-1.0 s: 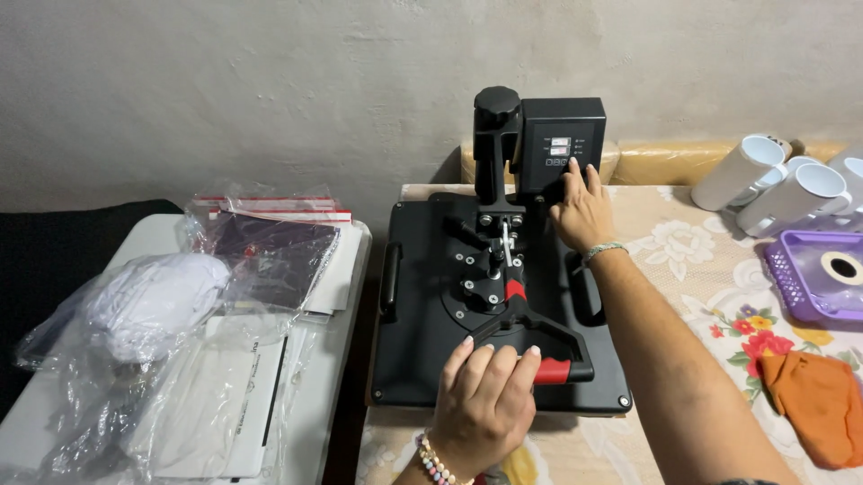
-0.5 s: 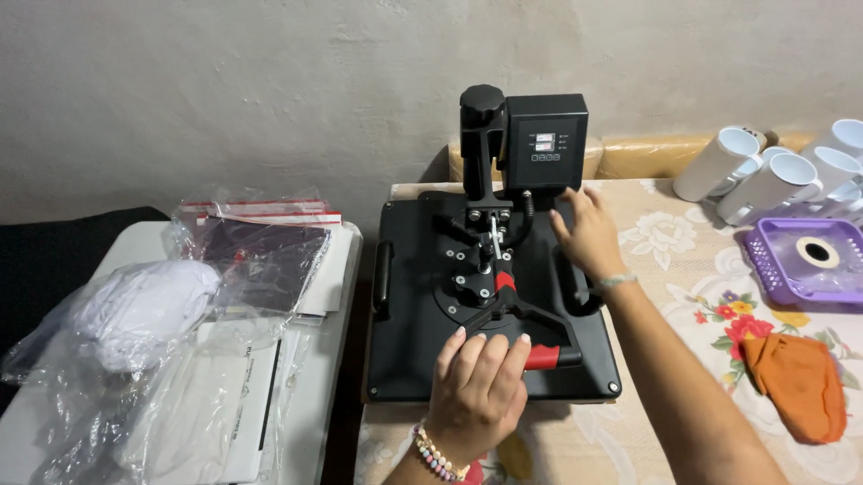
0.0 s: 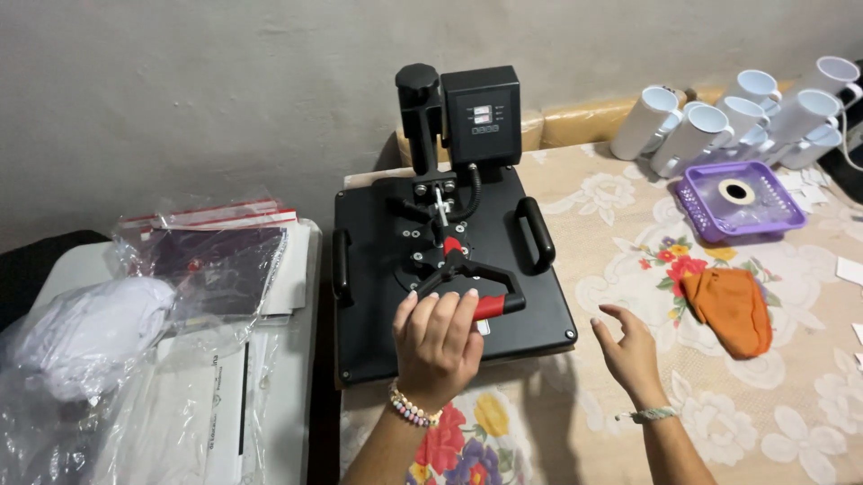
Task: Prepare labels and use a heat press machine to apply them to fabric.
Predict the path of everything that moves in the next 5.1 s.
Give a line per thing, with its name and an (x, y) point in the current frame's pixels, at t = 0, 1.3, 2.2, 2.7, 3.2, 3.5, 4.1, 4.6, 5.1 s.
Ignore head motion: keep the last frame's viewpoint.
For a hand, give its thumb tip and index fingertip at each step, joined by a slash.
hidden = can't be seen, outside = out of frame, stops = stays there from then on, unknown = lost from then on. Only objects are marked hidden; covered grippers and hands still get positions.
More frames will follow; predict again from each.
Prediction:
black heat press lever with red grip: (461, 283) (495, 270) (467, 276) (464, 279) (475, 281) (469, 276) (456, 275) stops
left hand: (467, 323)/(473, 296) (512, 289)/(481, 285) (475, 317)/(470, 291) (478, 328)/(461, 286) (483, 322)/(468, 287) (505, 310)/(476, 287) (505, 283)/(477, 313) (494, 285)/(485, 302) (489, 283)/(480, 310)
right hand: (595, 322)/(599, 309) (731, 379)/(728, 373) (709, 363)/(703, 358) (677, 358)/(664, 350) (625, 304)/(619, 298) (534, 252)/(547, 222) (515, 219)/(532, 209) (512, 228)/(531, 207) (514, 227)/(528, 206)

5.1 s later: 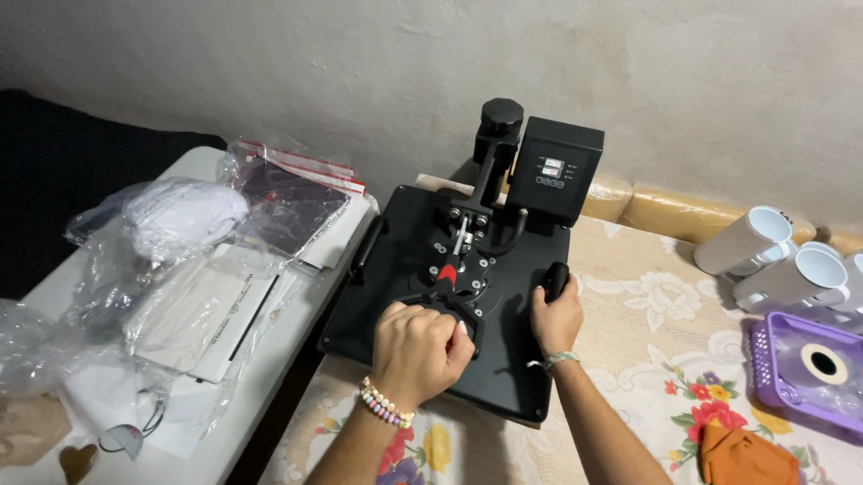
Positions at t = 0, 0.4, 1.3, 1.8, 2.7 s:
left hand: (461, 328)/(442, 348) (472, 332)/(446, 348) (490, 361)/(443, 346) (489, 362)/(444, 346) (496, 356)/(449, 342)

